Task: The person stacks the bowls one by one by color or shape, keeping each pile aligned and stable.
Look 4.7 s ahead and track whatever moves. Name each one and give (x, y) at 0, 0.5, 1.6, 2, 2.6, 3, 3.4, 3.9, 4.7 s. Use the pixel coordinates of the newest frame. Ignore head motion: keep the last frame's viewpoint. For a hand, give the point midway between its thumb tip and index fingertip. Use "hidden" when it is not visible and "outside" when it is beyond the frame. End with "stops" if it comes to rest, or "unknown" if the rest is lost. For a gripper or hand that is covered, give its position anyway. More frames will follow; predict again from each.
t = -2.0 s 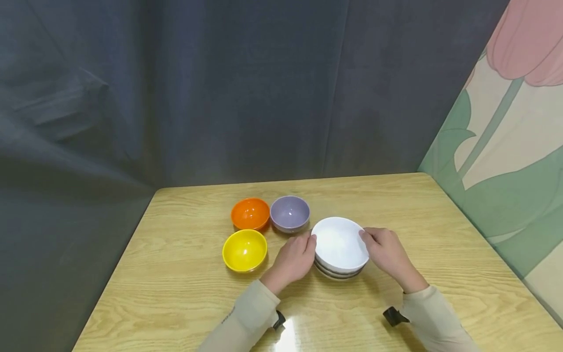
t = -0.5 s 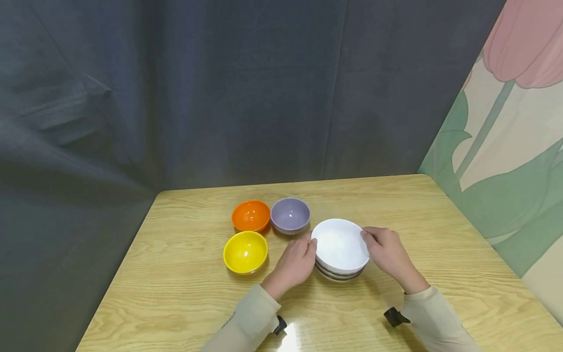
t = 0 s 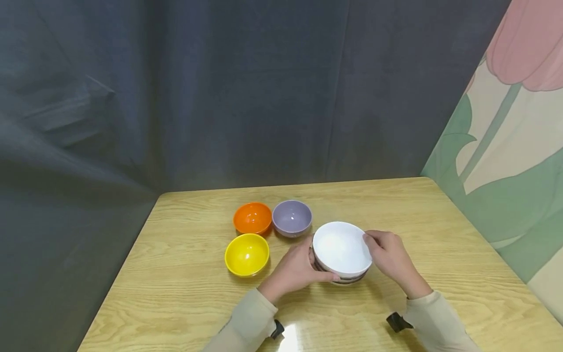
left hand: (341, 254) (338, 255) (323, 238) stops

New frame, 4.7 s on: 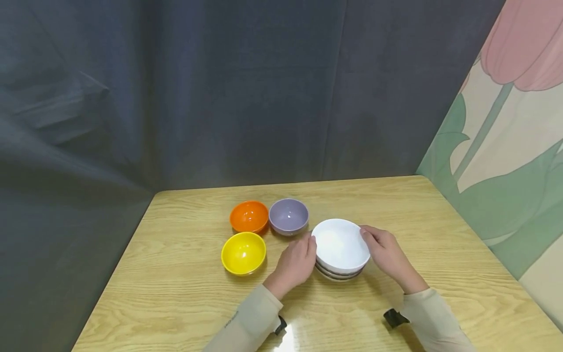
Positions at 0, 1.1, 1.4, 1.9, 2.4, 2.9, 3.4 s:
left hand: (321, 235) (336, 251) (336, 251) (329, 238) (321, 233) (321, 231) unknown

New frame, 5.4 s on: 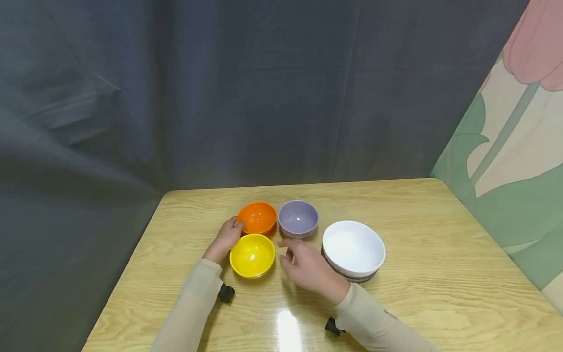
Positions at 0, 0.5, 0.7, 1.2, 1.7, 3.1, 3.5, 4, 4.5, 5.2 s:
orange bowl: (257, 218) (248, 219) (247, 217) (243, 216) (244, 214) (252, 229) (251, 237) (249, 245) stops
left hand: (248, 218) (242, 218) (239, 218) (237, 216) (237, 214) (244, 227) (244, 233) (243, 240) (243, 240) (241, 245)

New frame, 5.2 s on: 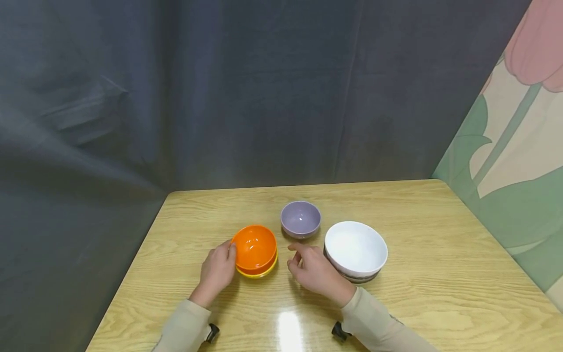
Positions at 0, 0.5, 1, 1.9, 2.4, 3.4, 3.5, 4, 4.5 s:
right hand: (294, 255) (293, 255) (286, 249) (284, 243) stops

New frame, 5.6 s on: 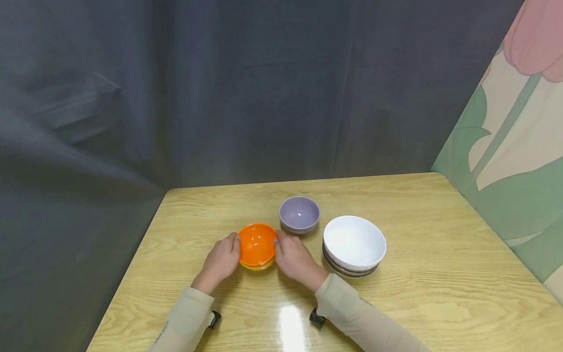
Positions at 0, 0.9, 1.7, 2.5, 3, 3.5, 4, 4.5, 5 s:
purple bowl: (299, 214) (299, 214) (296, 213) (283, 216) (283, 217) (282, 218) (282, 218) (281, 213) (279, 212)
right hand: (280, 236) (281, 231) (290, 228) (303, 219) (301, 222) (300, 223) (302, 222) (302, 218) (301, 215)

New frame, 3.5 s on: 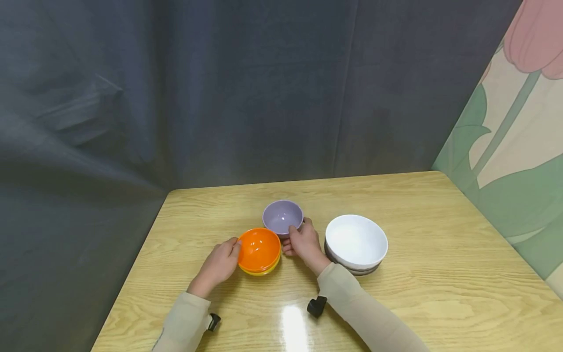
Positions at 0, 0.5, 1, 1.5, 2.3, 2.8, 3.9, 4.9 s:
orange bowl: (259, 250) (258, 250) (258, 252) (259, 252) (260, 252) (260, 252) (260, 254) (258, 262)
purple bowl: (283, 218) (284, 218) (282, 213) (280, 212) (277, 213) (277, 215) (267, 226) (261, 237)
left hand: (248, 244) (246, 241) (247, 241) (247, 243) (247, 243) (249, 243) (249, 241) (248, 232)
right hand: (301, 223) (303, 222) (303, 217) (302, 214) (300, 214) (300, 215) (291, 223) (286, 230)

